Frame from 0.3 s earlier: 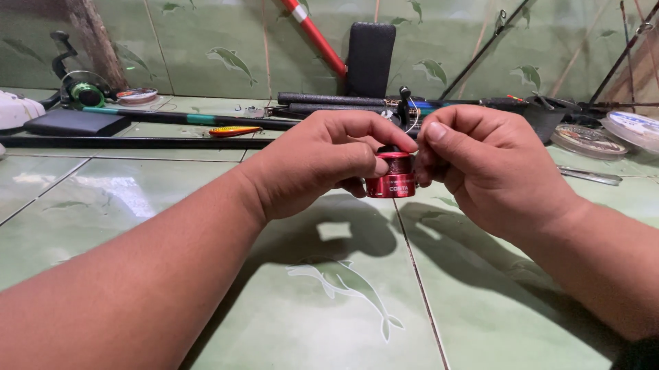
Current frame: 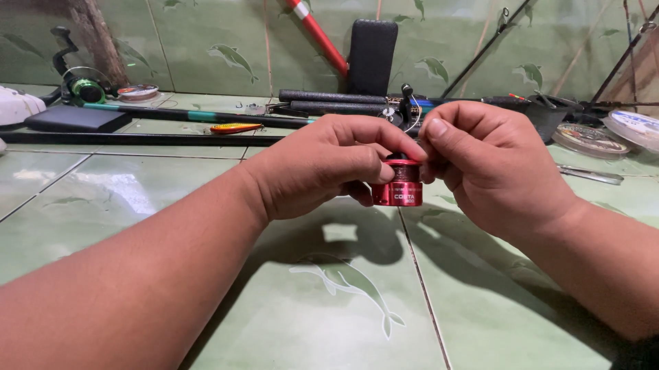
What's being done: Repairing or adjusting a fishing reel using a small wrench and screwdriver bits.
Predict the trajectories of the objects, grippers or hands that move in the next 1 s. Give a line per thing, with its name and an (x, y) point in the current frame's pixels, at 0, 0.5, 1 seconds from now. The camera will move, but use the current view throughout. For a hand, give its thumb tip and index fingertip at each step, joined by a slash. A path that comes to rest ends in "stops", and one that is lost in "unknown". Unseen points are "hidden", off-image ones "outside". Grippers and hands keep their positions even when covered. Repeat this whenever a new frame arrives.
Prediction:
red metal fishing reel spool: (397, 183) (385, 158) (353, 98)
left hand: (382, 174)/(422, 161) (370, 154)/(403, 131) (344, 102)/(346, 80)
right hand: (432, 124)/(423, 140) (456, 104)/(424, 109) (421, 170)/(417, 153)

